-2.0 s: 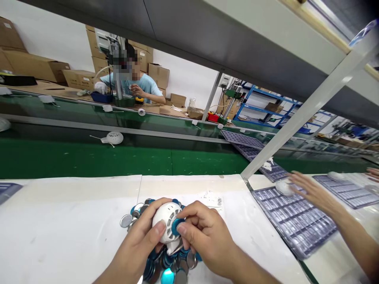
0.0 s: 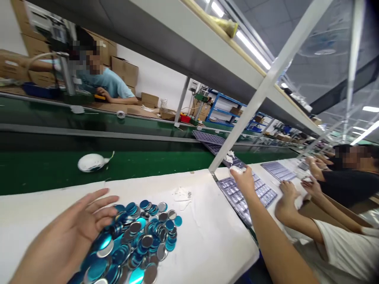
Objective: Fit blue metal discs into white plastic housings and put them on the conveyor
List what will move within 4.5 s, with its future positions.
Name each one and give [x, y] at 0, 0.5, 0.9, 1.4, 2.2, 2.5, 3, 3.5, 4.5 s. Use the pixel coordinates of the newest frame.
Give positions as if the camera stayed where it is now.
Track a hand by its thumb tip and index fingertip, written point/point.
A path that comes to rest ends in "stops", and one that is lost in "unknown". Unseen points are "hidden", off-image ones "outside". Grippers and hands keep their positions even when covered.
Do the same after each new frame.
white plastic housing: [237, 170] [101, 210] [96, 220] [101, 222] [117, 218] [121, 219] [123, 222] [121, 234] [115, 223]
blue metal disc: hidden hidden hidden [159, 209] [134, 222] [130, 225] [132, 226] [125, 243] [124, 220]
right hand: [230, 170]/[237, 164] [153, 199]/[149, 197] [160, 209]/[157, 207] [153, 200]/[160, 206] [139, 224]/[142, 221] [139, 228]/[136, 226] [135, 226]/[142, 214] [132, 241]/[117, 221] [181, 194]/[179, 194]

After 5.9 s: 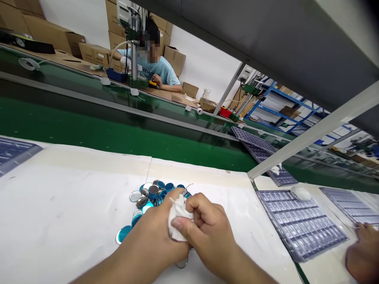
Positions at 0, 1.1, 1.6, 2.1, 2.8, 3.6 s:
white plastic housing: [175, 213] hidden [139, 142] stops
white plastic housing: [300, 193] [300, 193] [300, 193] [279, 191] [167, 188] [172, 194]
blue metal disc: hidden hidden hidden hidden [194, 199] [202, 194]
small white cloth: [180, 219] [219, 180] [219, 180] [219, 180] [219, 180] hidden
right hand: [177, 215]/[191, 219] [245, 188]/[241, 180] [312, 197]/[318, 196] [268, 189]/[288, 180] [198, 198]/[195, 203] [201, 192]/[198, 186]

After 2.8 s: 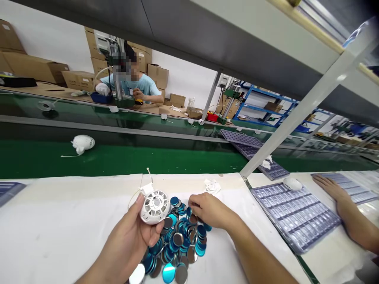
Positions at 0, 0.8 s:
white plastic housing: [155, 207] [162, 211]
left hand: [149, 195]/[158, 198] [156, 199]/[164, 193]
right hand: [193, 209]/[191, 215] [193, 203]/[189, 198]

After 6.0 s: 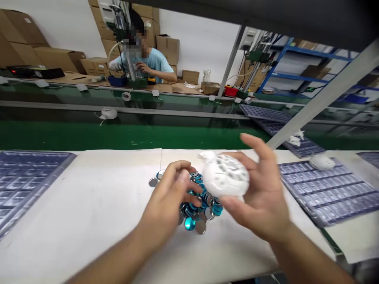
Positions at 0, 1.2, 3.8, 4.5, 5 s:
white plastic housing: hidden [183, 163] [90, 108] stops
white plastic housing: [322, 163] [322, 163] hidden [180, 172] [185, 176]
left hand: [187, 175]/[195, 173] [180, 166]/[181, 160] [154, 146]/[158, 151] [174, 161]/[185, 166] [181, 165]/[189, 177]
right hand: [215, 198]/[241, 140] [194, 184]/[196, 183] unknown

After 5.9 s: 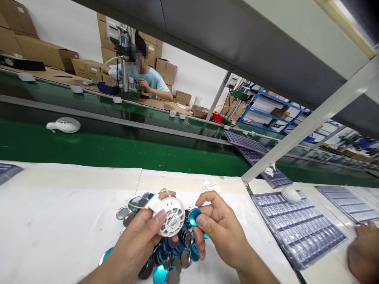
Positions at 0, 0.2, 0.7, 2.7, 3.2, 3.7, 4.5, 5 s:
white plastic housing: [169, 216] [168, 214] [167, 217] [177, 230] [134, 172] [105, 132] stops
white plastic housing: [291, 195] [291, 195] [291, 195] [291, 195] [284, 197] [183, 216] [167, 213] [172, 215]
blue metal disc: [195, 217] [187, 223] [182, 226] [170, 235] hidden hidden hidden hidden
blue metal disc: hidden hidden hidden hidden hidden hidden [199, 209] [183, 232]
left hand: [165, 208]/[169, 191] [170, 215]/[170, 191] [174, 221]/[170, 194] [181, 246]/[166, 213] unknown
right hand: [197, 216]/[195, 212] [191, 217]/[191, 217] [188, 219]/[190, 219] [179, 237]/[169, 200] [284, 191]/[299, 189] [182, 224]/[184, 187] [196, 211]/[195, 210] [185, 235]/[182, 231]

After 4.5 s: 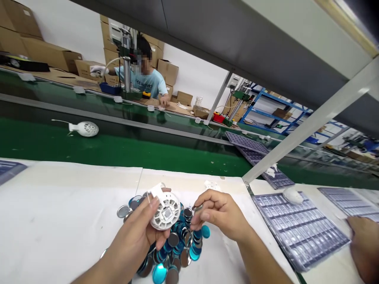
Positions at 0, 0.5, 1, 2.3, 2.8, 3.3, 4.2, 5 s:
white plastic housing: [165, 211] [170, 213] [170, 216] [169, 225] [160, 179] [155, 153] hidden hidden
white plastic housing: [293, 195] [293, 195] [293, 195] [293, 195] [264, 193] [230, 190] [166, 210] [170, 216]
blue metal disc: [198, 208] [181, 230] [179, 227] [166, 229] [159, 185] [156, 157] hidden hidden
blue metal disc: hidden hidden hidden hidden hidden hidden [190, 216] [176, 219]
left hand: [160, 195]/[167, 191] [171, 204]/[170, 194] [171, 207]/[170, 199] [162, 214]/[170, 204] unknown
right hand: [195, 210]/[194, 209] [183, 233]/[180, 230] [183, 227]/[176, 226] [190, 221]/[176, 203] unknown

